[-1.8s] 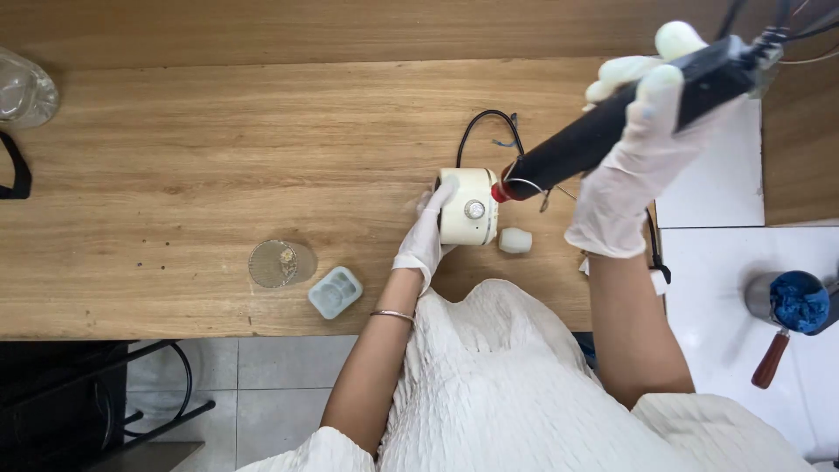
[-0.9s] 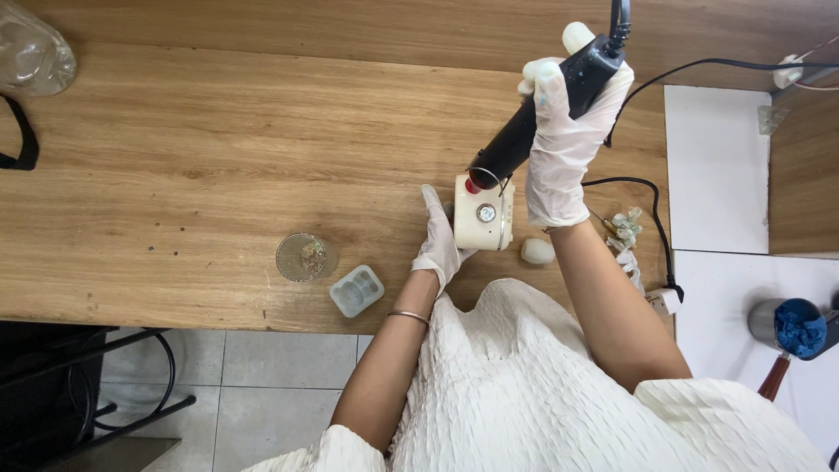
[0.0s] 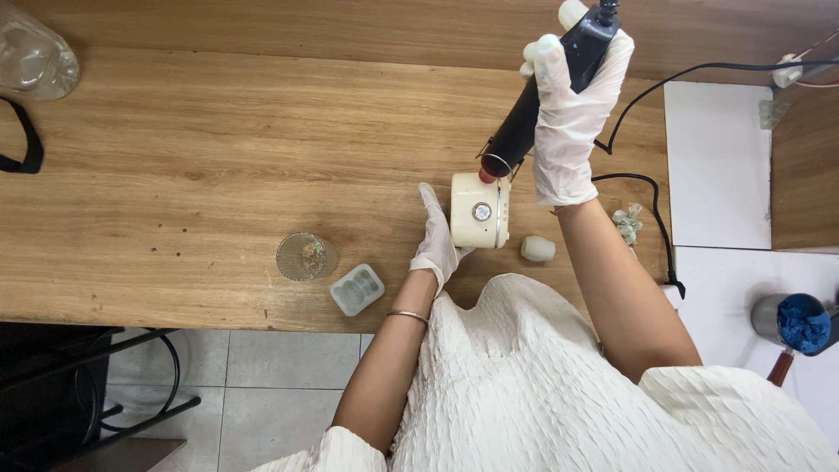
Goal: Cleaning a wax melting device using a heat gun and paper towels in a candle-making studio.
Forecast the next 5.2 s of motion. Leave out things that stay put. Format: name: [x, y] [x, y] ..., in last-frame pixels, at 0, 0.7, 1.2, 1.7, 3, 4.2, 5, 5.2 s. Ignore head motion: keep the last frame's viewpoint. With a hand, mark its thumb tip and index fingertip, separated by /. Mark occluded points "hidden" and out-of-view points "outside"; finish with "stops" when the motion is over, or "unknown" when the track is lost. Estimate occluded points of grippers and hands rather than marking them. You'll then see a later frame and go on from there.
cream wax melter pot: [478, 211] [475, 203] [476, 201] [467, 191] [479, 181] [488, 185] stops
black heat gun with red nozzle: [540, 100] [566, 109] [581, 116] [594, 120] [574, 107] [553, 105] stops
left hand: [418, 186]/[443, 202] [431, 180]/[455, 185] [424, 180]/[460, 189] [433, 188]/[438, 187] [487, 216]/[426, 153] [495, 222]/[448, 153] [497, 224]/[458, 159] [483, 218]/[441, 154]
right hand: [543, 44]/[575, 20] [583, 50]/[600, 44] [607, 66]/[610, 53] [644, 71]/[640, 54] [610, 72]/[621, 65] [575, 48]/[590, 50] [567, 46]/[588, 32] [587, 44]/[608, 33]

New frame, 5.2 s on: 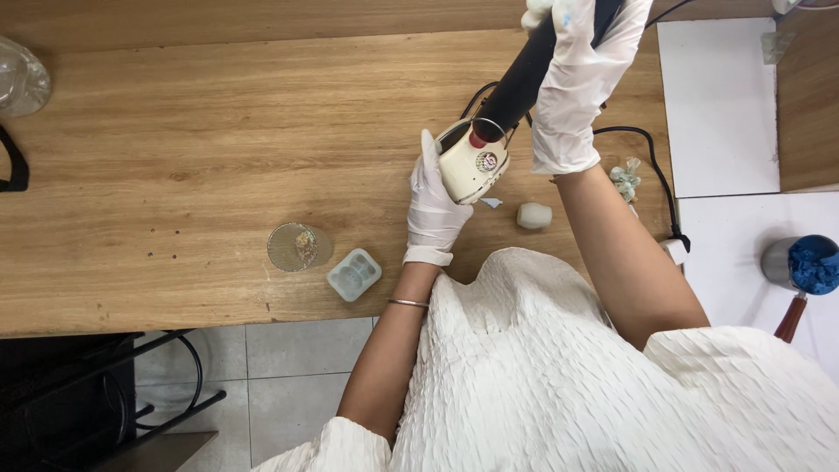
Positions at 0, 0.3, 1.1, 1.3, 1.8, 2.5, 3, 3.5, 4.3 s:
cream wax melter pot: [472, 163] [472, 164] [470, 164] [468, 163] [464, 160] [467, 165] [474, 161] [472, 152] [447, 152]
black heat gun with red nozzle: [535, 63] [531, 62] [527, 66] [544, 55] [565, 57] [569, 128] [579, 139] stops
white paper towel: hidden [638, 215] [638, 215] [638, 215] [638, 215] [638, 215] [580, 190] [502, 157] [460, 124]
left hand: [475, 195]/[424, 133] [473, 195]/[419, 133] [474, 192]/[415, 133] [471, 195]/[414, 136] [463, 201]/[410, 136] [469, 205]/[426, 146] [473, 206]/[441, 140] [472, 189]/[438, 132] [463, 190]/[420, 133]
right hand: outside outside outside outside outside [534, 110]/[562, 102] [617, 160]/[641, 152] [505, 170]/[501, 127] [461, 128]/[448, 96]

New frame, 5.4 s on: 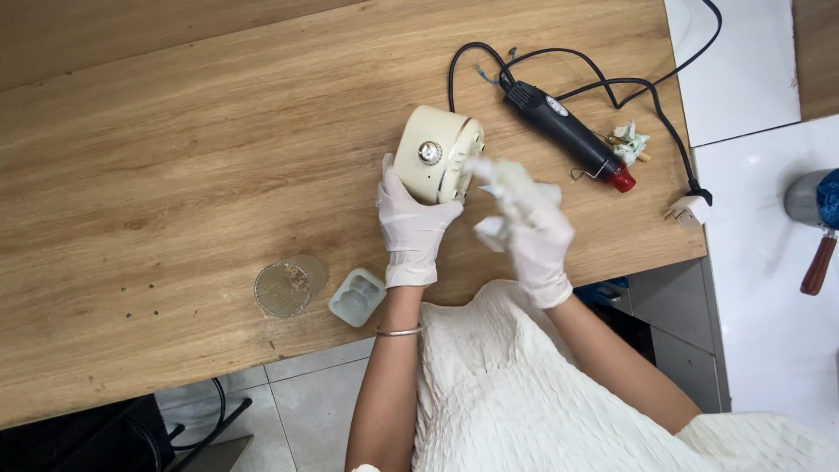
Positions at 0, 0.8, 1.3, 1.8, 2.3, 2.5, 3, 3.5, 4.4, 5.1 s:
cream wax melter pot: [438, 156] [436, 157] [436, 151] [437, 152] [427, 150] [433, 144] [441, 156] [457, 180] [471, 187] [477, 189]
white paper towel: [496, 199] [503, 188] [484, 185] [497, 170] [466, 149] [471, 187] [481, 147] [477, 176] [490, 171] [519, 177]
left hand: [458, 191]/[390, 153] [461, 189]/[385, 153] [468, 186]/[386, 147] [461, 194]/[384, 150] [459, 189]/[379, 147] [464, 186]/[380, 144] [470, 199]/[394, 144] [485, 225]/[427, 158] [485, 232]/[435, 154] [486, 228]/[436, 160]
right hand: [483, 204]/[478, 173] [501, 177]/[501, 154] [475, 161]/[475, 158] [491, 161]/[490, 156] [462, 139]/[462, 133] [479, 164]/[479, 162] [475, 138]/[472, 127] [469, 158]/[479, 149] [489, 140]/[495, 143] [509, 153]/[504, 158]

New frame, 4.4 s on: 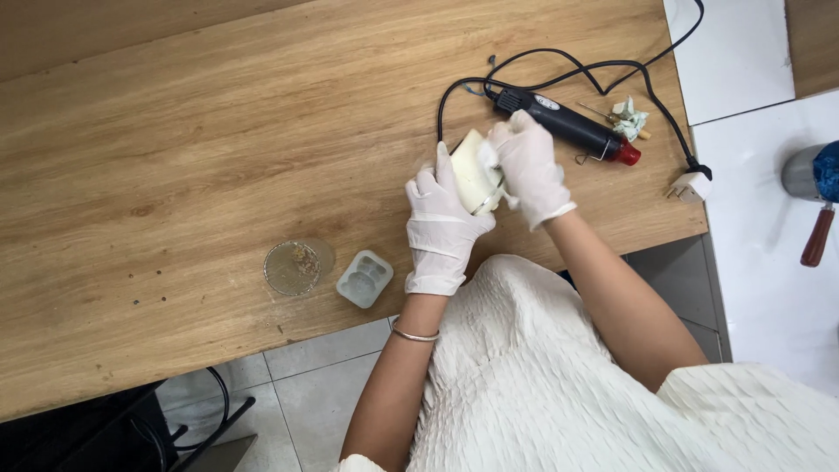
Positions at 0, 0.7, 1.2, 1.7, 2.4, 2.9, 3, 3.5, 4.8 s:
cream wax melter pot: [473, 173] [479, 176] [479, 183] [478, 186] [493, 195] [488, 210] [482, 208] [474, 215] [459, 196]
black heat gun with red nozzle: [566, 125] [566, 125] [566, 125] [566, 125] [566, 125] [566, 125] [566, 125] [577, 124] [526, 111]
white paper towel: [492, 157] [529, 164] [506, 166] [508, 176] [567, 176] [633, 153] [626, 151] [598, 255] [598, 255]
left hand: [488, 218]/[437, 141] [489, 214]/[438, 147] [488, 222]/[446, 147] [491, 228]/[448, 154] [495, 242]/[452, 170] [492, 253]/[444, 194] [485, 254]/[441, 198] [482, 253]/[441, 202] [471, 232]/[395, 175]
right hand: [490, 127]/[495, 131] [511, 138]/[505, 144] [507, 184]/[495, 158] [496, 174]/[498, 157] [527, 154]/[537, 173] [611, 137]/[609, 152] [588, 157]/[608, 147] [529, 138]/[544, 86] [549, 62]/[561, 30]

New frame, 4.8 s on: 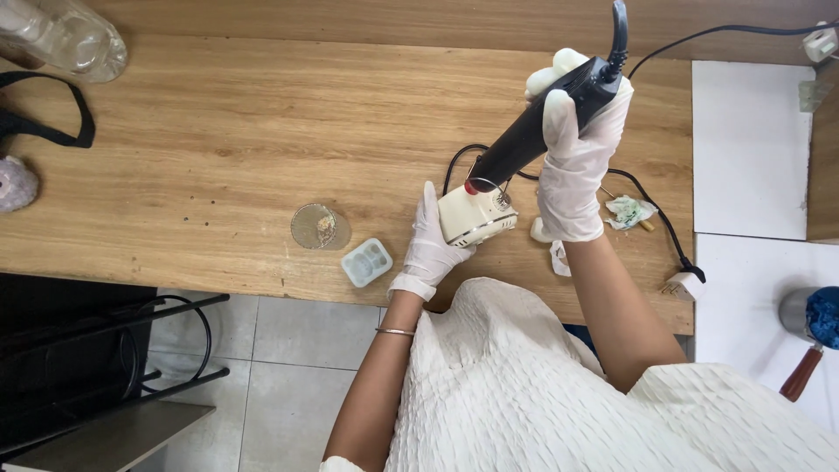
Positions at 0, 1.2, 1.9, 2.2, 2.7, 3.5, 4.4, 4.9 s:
cream wax melter pot: [475, 215] [481, 210] [484, 209] [483, 206] [490, 206] [487, 204] [486, 206] [484, 215]
black heat gun with red nozzle: [537, 128] [541, 120] [539, 123] [564, 144] [588, 162] [631, 164] [587, 121] [578, 116]
left hand: [476, 250]/[426, 182] [480, 245]/[426, 177] [482, 241]/[408, 177] [483, 241]/[409, 176] [487, 243]/[421, 172] [485, 242]/[433, 172] [478, 245]/[449, 182] [476, 249]/[450, 187]
right hand: [559, 92]/[573, 75] [551, 81]/[570, 71] [546, 83]/[571, 62] [577, 101]/[601, 88] [601, 126]/[631, 111] [674, 124]/[687, 117] [621, 72]/[638, 80] [614, 59]/[623, 67]

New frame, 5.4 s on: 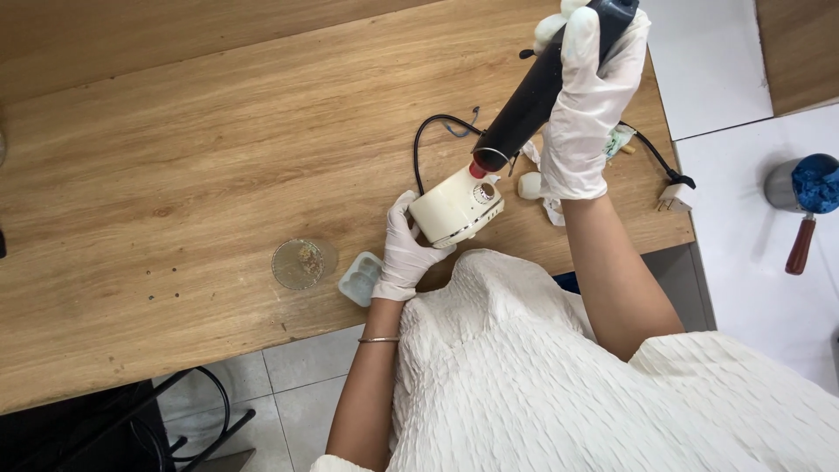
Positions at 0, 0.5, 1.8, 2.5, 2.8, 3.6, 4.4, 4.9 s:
cream wax melter pot: [456, 207] [458, 198] [446, 204] [465, 186] [457, 186] [466, 191] [459, 179] [467, 165]
black heat gun with red nozzle: [548, 84] [642, 83] [623, 128] stops
white paper towel: [548, 199] [548, 199] [436, 147] [456, 239] [484, 140] [520, 210] [493, 194] hidden
left hand: [458, 245]/[413, 194] [461, 241]/[416, 193] [465, 230]/[422, 186] [455, 218]/[423, 182] [464, 224]/[425, 182] [470, 228]/[430, 184] [473, 220]/[425, 186] [450, 199]/[428, 185]
right hand: [582, 21]/[578, 24] [730, 17]/[720, 15] [463, 169]/[453, 148] [484, 255]/[472, 245] [509, 141]/[497, 134] [503, 190]/[510, 188] [491, 191]/[500, 168] [424, 207]/[412, 174]

